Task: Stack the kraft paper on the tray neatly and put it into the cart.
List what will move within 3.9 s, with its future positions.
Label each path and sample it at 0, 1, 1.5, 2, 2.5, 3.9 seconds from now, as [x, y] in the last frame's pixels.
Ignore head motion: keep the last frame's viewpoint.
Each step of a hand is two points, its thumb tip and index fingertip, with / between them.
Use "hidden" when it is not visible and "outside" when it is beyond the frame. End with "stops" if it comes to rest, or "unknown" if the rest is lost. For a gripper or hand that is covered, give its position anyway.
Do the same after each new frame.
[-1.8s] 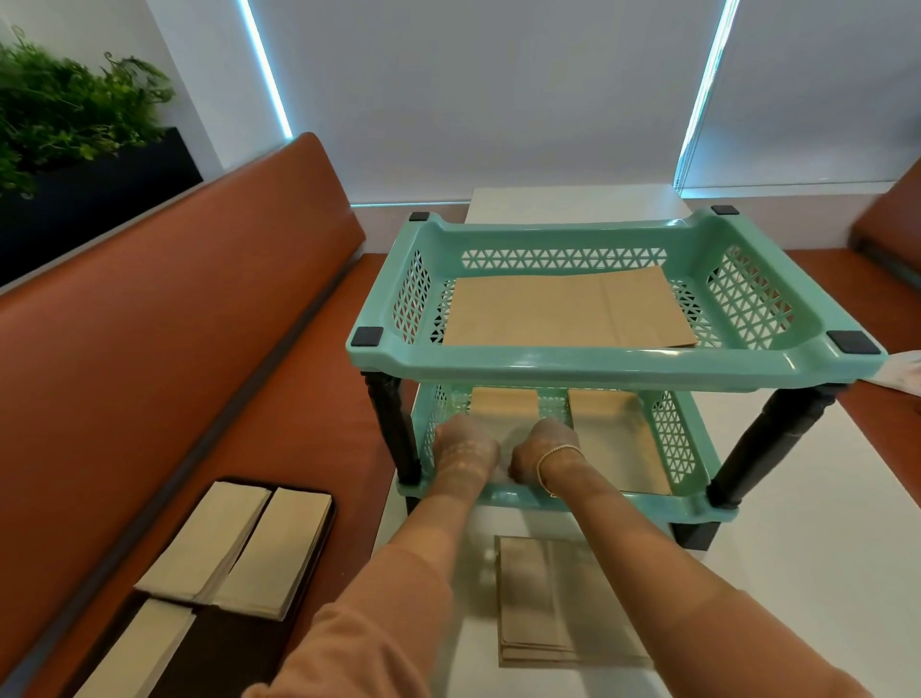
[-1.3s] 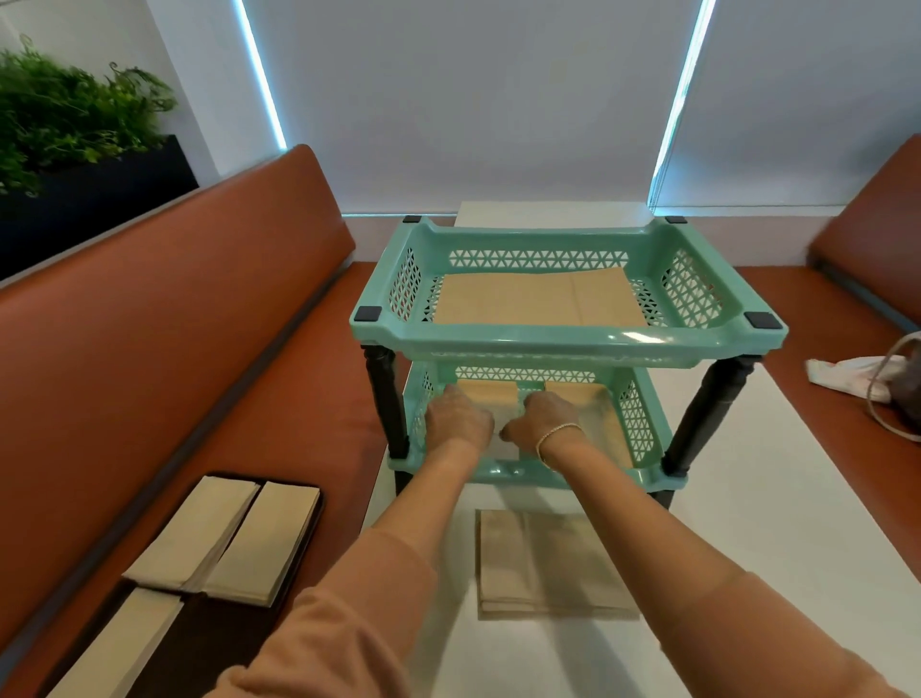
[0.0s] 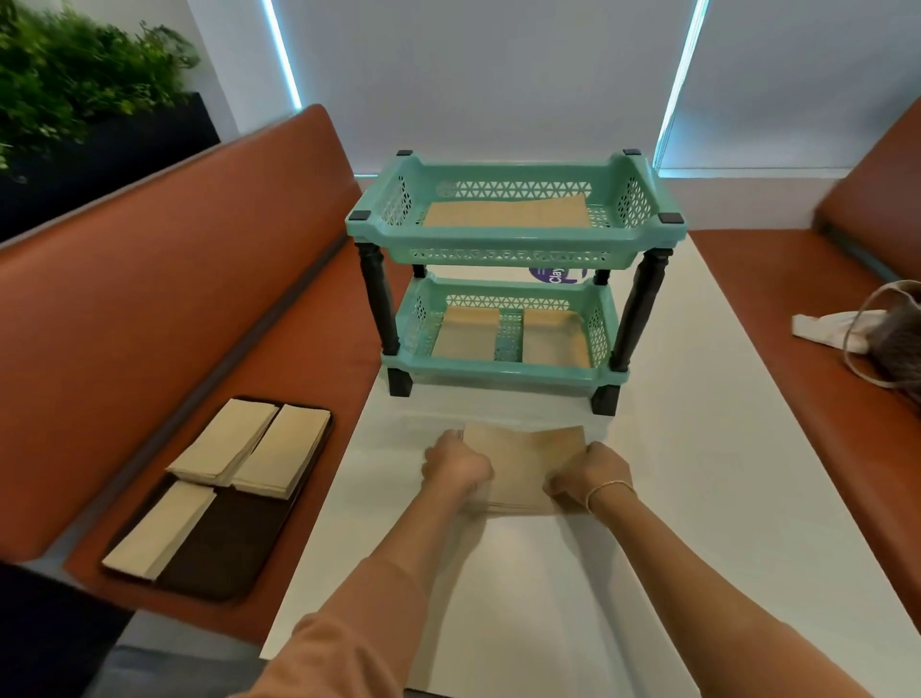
stack of kraft paper bags: [524, 468] [525, 468] [531, 460] [522, 452] [528, 456] [494, 469]
left hand: [488, 470]/[462, 444] [497, 469]/[476, 419] [477, 449]/[488, 448] [507, 481]/[504, 455] [520, 487]/[504, 448] [471, 471]/[471, 448]
right hand: [547, 484]/[573, 468] [547, 486]/[561, 459] [559, 465]/[566, 439] [523, 495]/[529, 465] [526, 492]/[531, 473] [540, 462]/[528, 434]

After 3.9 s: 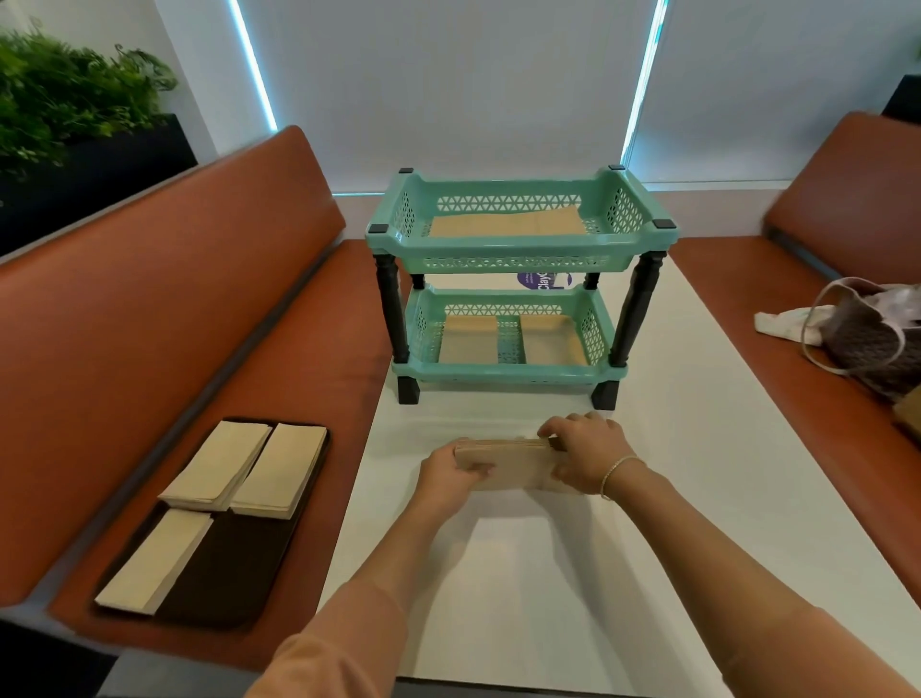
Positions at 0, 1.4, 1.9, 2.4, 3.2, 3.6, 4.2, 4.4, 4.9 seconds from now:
stack of kraft paper bags: [512, 463] [474, 329] [470, 333] stops
right hand: [556, 454]/[541, 429] [479, 329]/[483, 325] [479, 331]/[488, 338] [478, 346]/[483, 355] [480, 349]/[485, 354] [481, 347]/[487, 353] [487, 339]/[493, 339] [448, 373]/[450, 365] [286, 473]/[289, 466]

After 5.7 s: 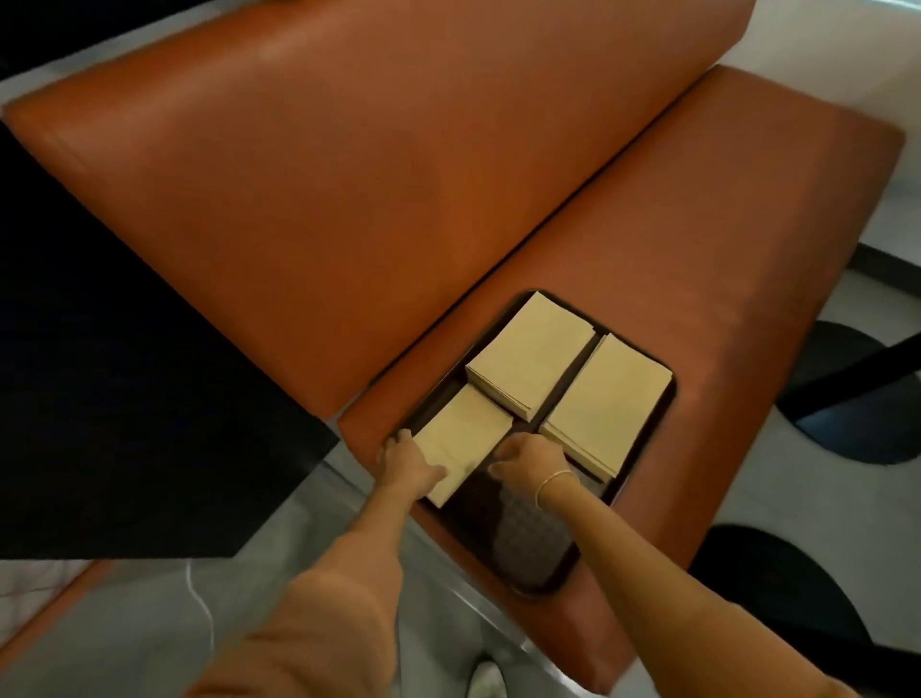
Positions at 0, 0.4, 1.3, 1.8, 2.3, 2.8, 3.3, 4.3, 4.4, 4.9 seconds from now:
stack of kraft paper bags: [460, 439] [462, 440] [466, 440] [543, 458] outside outside outside outside outside outside
left hand: [445, 468]/[401, 432] [458, 482]/[402, 442] [455, 480]/[413, 446] [510, 506]/[499, 464] outside outside outside outside outside outside
right hand: [491, 460]/[494, 451] [488, 465]/[491, 453] [500, 473]/[505, 458] [597, 483]/[630, 398] outside outside outside outside outside unknown

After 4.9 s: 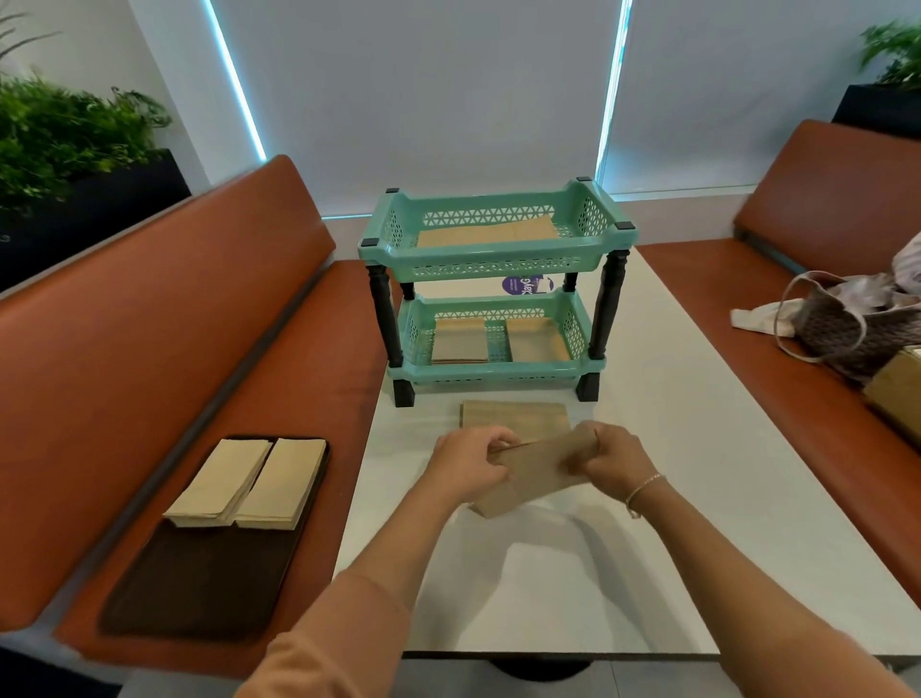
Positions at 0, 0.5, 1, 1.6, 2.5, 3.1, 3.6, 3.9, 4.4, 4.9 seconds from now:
stack of kraft paper bags: [535, 469] [527, 463] [531, 453] [510, 443] [505, 478] [534, 376] [521, 310] [525, 307] [531, 311] [529, 314]
left hand: [507, 468]/[517, 444] [519, 475]/[514, 452] [523, 480]/[512, 451] [486, 455]/[473, 426] [493, 486]/[483, 463] [526, 415]/[521, 404] [508, 347]/[500, 346] [509, 334]/[504, 338] [518, 341]/[510, 345] [521, 342]/[515, 349]
right hand: [568, 468]/[569, 459] [555, 504]/[545, 482] [551, 489]/[545, 474] [574, 432]/[544, 422] [552, 466]/[541, 470] [539, 404]/[538, 396] [537, 345]/[547, 349] [546, 338]/[550, 343] [543, 344]/[549, 350] [543, 352]/[549, 355]

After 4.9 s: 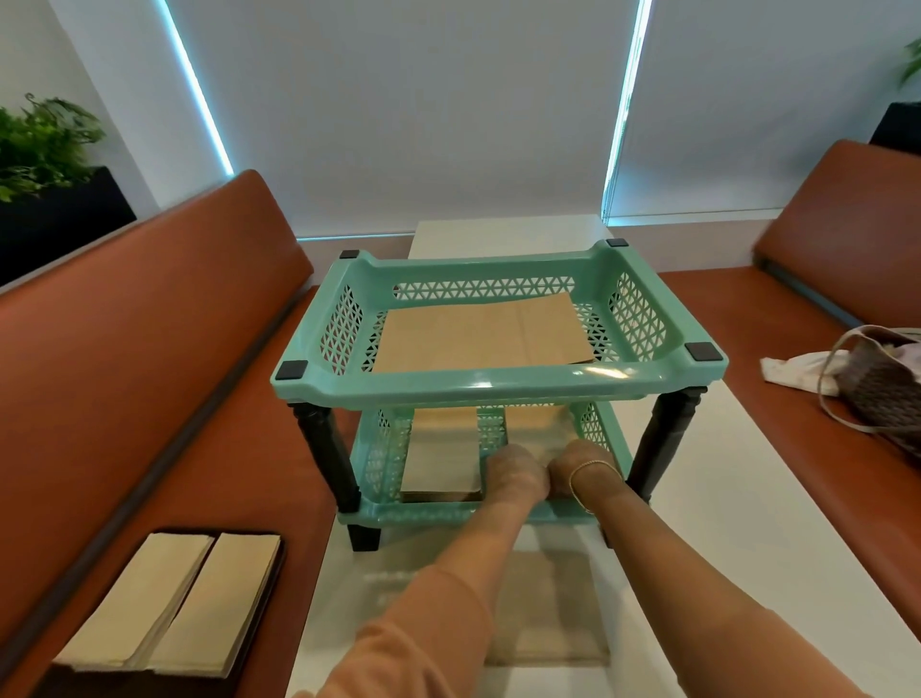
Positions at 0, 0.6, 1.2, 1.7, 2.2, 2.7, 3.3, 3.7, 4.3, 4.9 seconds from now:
stack of kraft paper bags: [538, 607] [538, 607] [538, 607] [538, 607] [538, 607] [538, 607] [538, 607] [538, 607] [517, 600] [537, 614]
left hand: [528, 464]/[519, 467] [528, 468]/[521, 470] [534, 471]/[525, 472] [530, 474]/[523, 476] [496, 429]/[491, 437] [426, 466]/[422, 473] [421, 466]/[419, 472] [448, 439]/[440, 422] [491, 620]/[438, 574] [513, 667]/[491, 621]
right hand: [558, 472]/[564, 472] [547, 474]/[553, 481] [544, 466]/[548, 468] [562, 472]/[568, 465] [563, 454]/[562, 457] [465, 462]/[468, 466] [468, 463]/[472, 470] [501, 488]/[504, 492] [546, 634]/[590, 583] [581, 649]/[597, 581]

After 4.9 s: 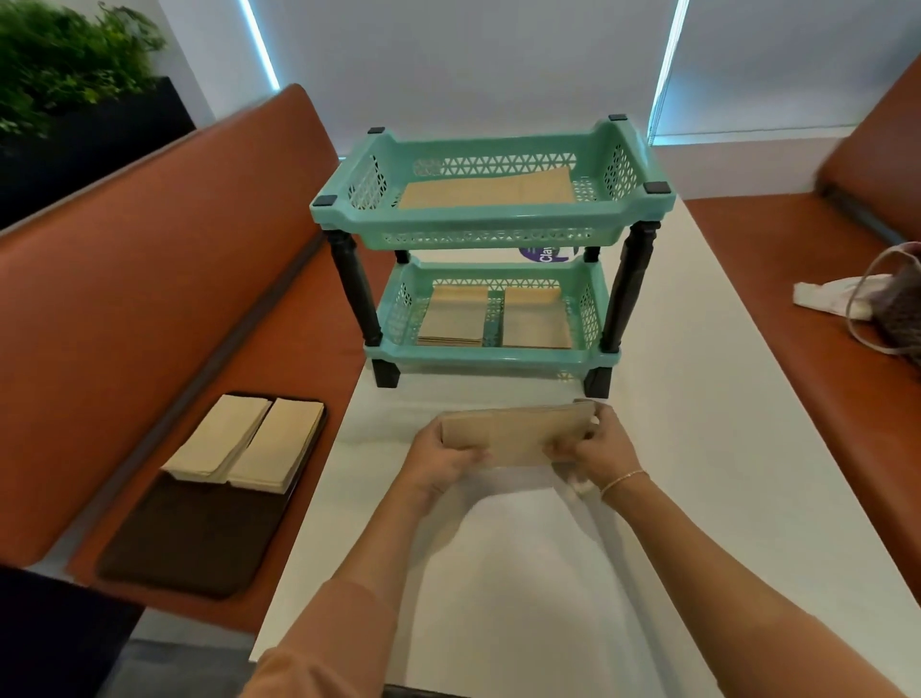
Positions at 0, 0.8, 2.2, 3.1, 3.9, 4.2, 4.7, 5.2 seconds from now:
stack of kraft paper bags: [518, 435] [521, 455] [494, 426] [482, 435] [518, 304] [528, 295] [529, 304] [532, 304]
left hand: [491, 455]/[477, 423] [500, 467]/[489, 437] [444, 419]/[435, 402] [455, 437]/[453, 420] [514, 325]/[493, 327] [521, 292]/[504, 303] [525, 314]/[513, 322] [522, 317]/[512, 326]
right hand: [546, 450]/[568, 411] [564, 464]/[568, 455] [559, 428]/[552, 407] [532, 418]/[517, 396] [532, 339]/[539, 338] [544, 306]/[546, 316] [545, 317]/[558, 321] [551, 324]/[560, 330]

